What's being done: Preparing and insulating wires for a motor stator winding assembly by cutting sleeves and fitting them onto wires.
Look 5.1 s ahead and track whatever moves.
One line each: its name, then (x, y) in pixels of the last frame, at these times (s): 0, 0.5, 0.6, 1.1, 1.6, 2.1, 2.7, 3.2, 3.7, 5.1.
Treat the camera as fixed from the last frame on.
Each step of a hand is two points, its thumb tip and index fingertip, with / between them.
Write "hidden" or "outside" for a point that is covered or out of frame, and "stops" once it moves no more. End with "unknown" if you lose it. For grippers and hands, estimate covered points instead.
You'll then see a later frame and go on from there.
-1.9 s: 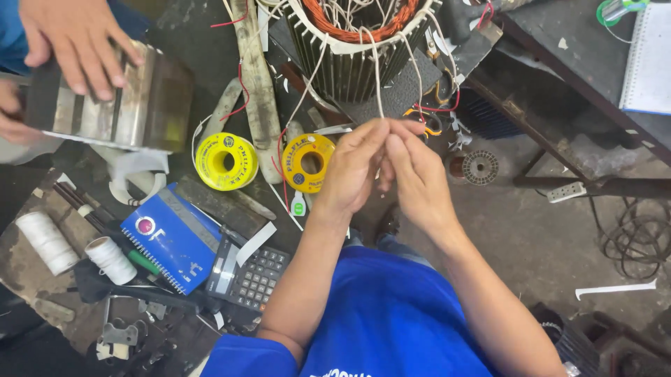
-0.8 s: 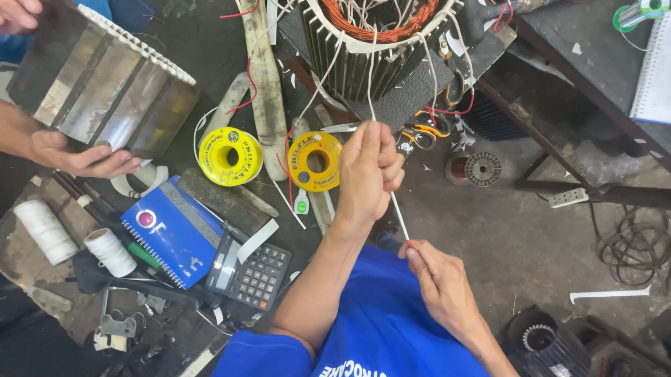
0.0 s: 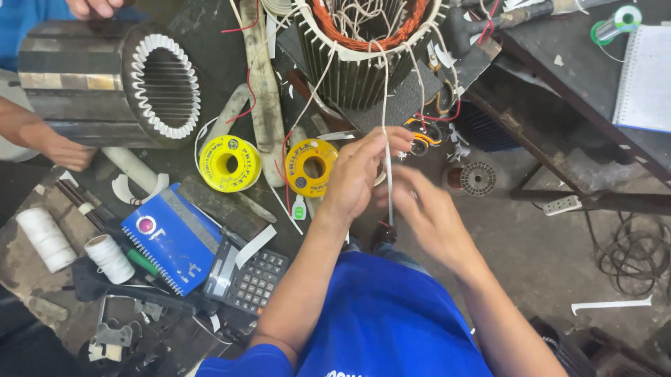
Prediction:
red lead wire with white insulating sleeve: (388, 162) (364, 164) (363, 166) (370, 167) (379, 161) (368, 145) (370, 162) (369, 156) (375, 111) (371, 151)
left hand: (383, 139)/(408, 145) (355, 124)/(374, 119) (361, 136)/(377, 134) (358, 123)/(372, 143) (375, 115)/(395, 134) (350, 105)/(373, 114) (356, 122)/(375, 133) (358, 105)/(369, 124) (375, 115)/(397, 112) (363, 98)/(381, 110)
right hand: (389, 191)/(380, 170) (391, 220)/(382, 223) (388, 227)/(382, 225) (398, 247)/(393, 254) (388, 240)/(379, 224) (389, 185)/(374, 199) (398, 228)/(385, 231) (395, 236)/(387, 247) (390, 124)/(371, 149) (403, 237)/(390, 233)

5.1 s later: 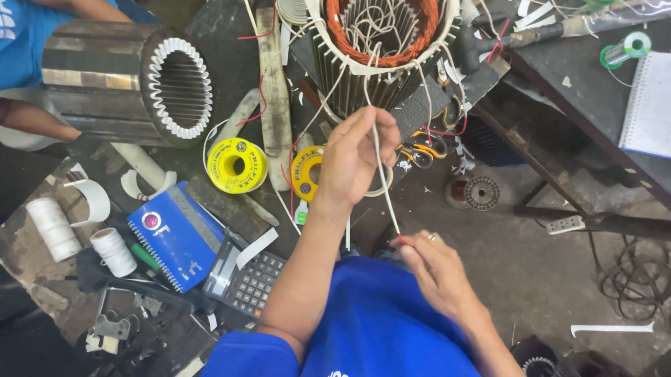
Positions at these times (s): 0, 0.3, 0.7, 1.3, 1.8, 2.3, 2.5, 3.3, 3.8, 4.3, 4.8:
red lead wire with white insulating sleeve: (380, 162) (394, 134) (382, 164) (377, 175) (379, 176) (372, 134) (372, 164) (385, 185) (385, 180) (396, 188) (384, 192)
left hand: (374, 111)/(391, 124) (397, 124)/(417, 126) (368, 130)/(396, 135) (365, 128)/(377, 145) (377, 124)/(412, 129) (378, 138)/(400, 134) (364, 130)/(386, 126) (375, 132)/(389, 139) (363, 113)/(377, 122) (354, 132)/(374, 130) (368, 132)/(381, 150)
right hand: (406, 249)/(394, 245) (397, 152)/(383, 146) (391, 214)/(378, 222) (400, 249)/(394, 258) (396, 243)/(386, 246) (384, 150)/(374, 173) (387, 202)/(378, 209) (400, 248)/(401, 264) (412, 257)/(414, 267) (494, 212)/(488, 209) (417, 268)/(416, 286)

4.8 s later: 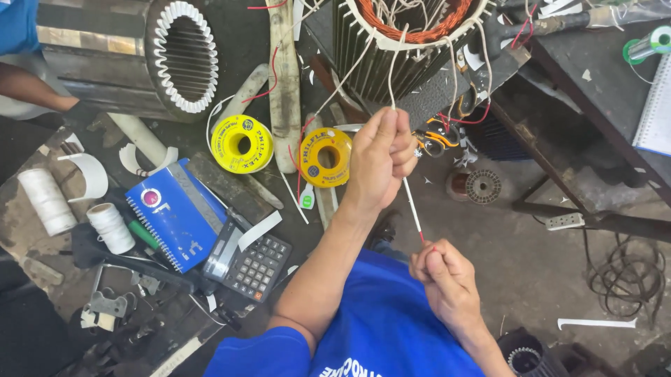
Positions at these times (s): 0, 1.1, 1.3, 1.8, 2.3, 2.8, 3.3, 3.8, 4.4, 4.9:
red lead wire with white insulating sleeve: (404, 176) (412, 176) (414, 170) (415, 164) (415, 157) (412, 125) (392, 156) (402, 163) (424, 166) (419, 187)
left hand: (392, 112)/(404, 131) (404, 115)/(413, 136) (405, 108)/(412, 126) (409, 103)/(434, 117) (402, 113)/(428, 115) (409, 118)/(426, 128) (396, 142)/(393, 133) (390, 225)/(403, 213) (432, 258)/(443, 261) (407, 296)/(408, 294)
right hand: (432, 256)/(430, 274) (441, 244)/(435, 264) (437, 244)/(427, 259) (472, 233)/(459, 246) (574, 157)/(542, 148) (411, 138)/(401, 163) (417, 139)/(402, 132) (405, 144)/(391, 145) (424, 117)/(411, 130) (417, 141)/(405, 146)

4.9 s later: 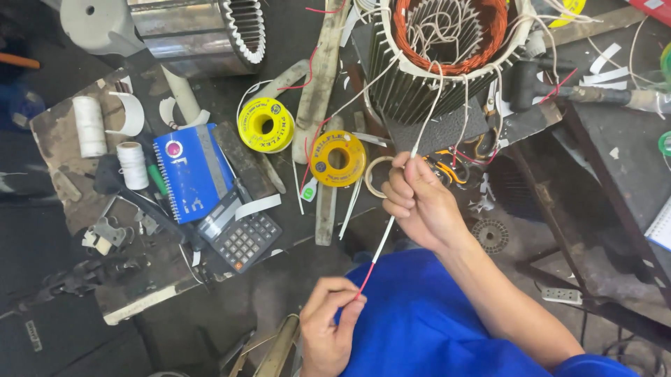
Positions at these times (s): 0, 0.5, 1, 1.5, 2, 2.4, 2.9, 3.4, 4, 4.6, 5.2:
red lead wire with white insulating sleeve: (398, 204) (393, 197) (403, 200) (399, 200) (402, 185) (419, 194) (407, 196) (408, 192) (403, 195) (408, 208) (400, 203)
left hand: (358, 298)/(362, 298) (361, 320)/(371, 300) (369, 281)/(380, 298) (388, 278)/(399, 276) (391, 277)/(403, 279) (403, 286)/(417, 285) (394, 277)/(404, 287) (402, 274)/(404, 281) (390, 287)/(394, 289) (401, 288)/(398, 297) (397, 303)/(393, 314)
right hand: (410, 163)/(397, 165) (406, 159)/(390, 154) (428, 151)/(407, 167) (413, 150)/(398, 157) (416, 133)/(404, 142) (430, 165)/(406, 157) (428, 137)/(416, 149) (444, 129)/(406, 137) (427, 149)/(423, 148) (433, 149)/(422, 161) (422, 136)/(412, 150)

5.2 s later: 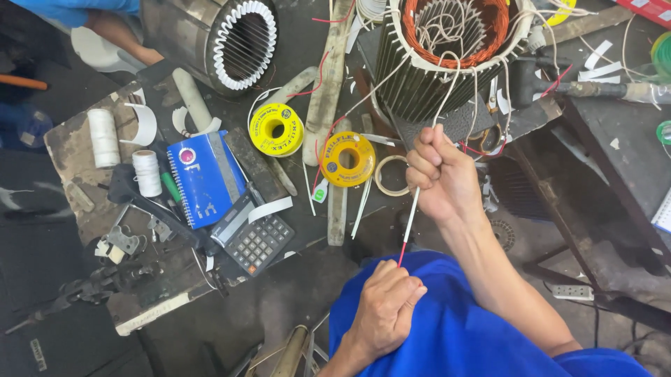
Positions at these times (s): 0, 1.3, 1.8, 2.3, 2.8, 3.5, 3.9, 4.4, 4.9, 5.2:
red lead wire with white insulating sleeve: (419, 188) (432, 182) (422, 184) (416, 180) (434, 189) (434, 188) (441, 182) (438, 184) (443, 186) (434, 186)
left hand: (422, 284)/(418, 297) (423, 279)/(423, 289) (403, 275)/(412, 285) (400, 266)/(410, 275) (428, 285)/(426, 292) (437, 300)/(426, 287) (445, 283)/(442, 290) (456, 308)/(461, 296) (450, 280)/(463, 271) (435, 279)/(450, 277)
right hand: (437, 125)/(428, 139) (458, 117)/(443, 133) (437, 147)/(421, 144) (428, 149)/(415, 144) (449, 137)/(437, 146) (458, 127)/(443, 138) (465, 118)/(453, 132) (455, 138)/(429, 145) (458, 140)/(449, 146) (443, 135)/(437, 143)

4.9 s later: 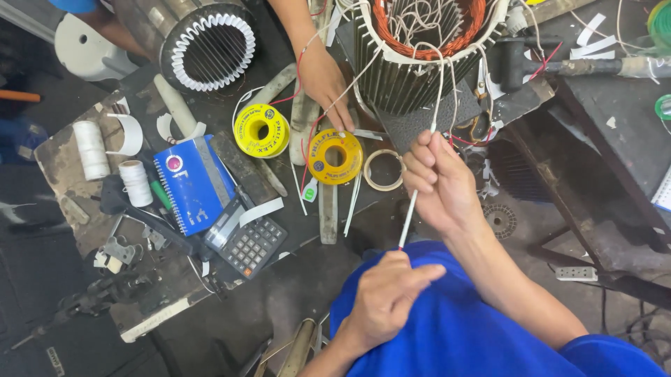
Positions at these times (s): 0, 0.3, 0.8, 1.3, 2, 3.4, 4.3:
red lead wire with white insulating sleeve: (418, 183) (410, 184) (414, 176) (405, 176) (413, 173) (427, 190) (381, 171)
left hand: (428, 280)/(441, 271) (414, 280)/(429, 277) (415, 283)/(429, 273) (417, 279)/(429, 270) (415, 285)/(425, 277) (423, 142)/(443, 150) (369, 125)/(403, 130)
right hand: (434, 134)/(424, 140) (419, 129)/(413, 137) (436, 133)/(398, 138) (418, 131)/(404, 141) (432, 122)/(415, 134) (442, 257)/(425, 259) (392, 258)/(385, 242)

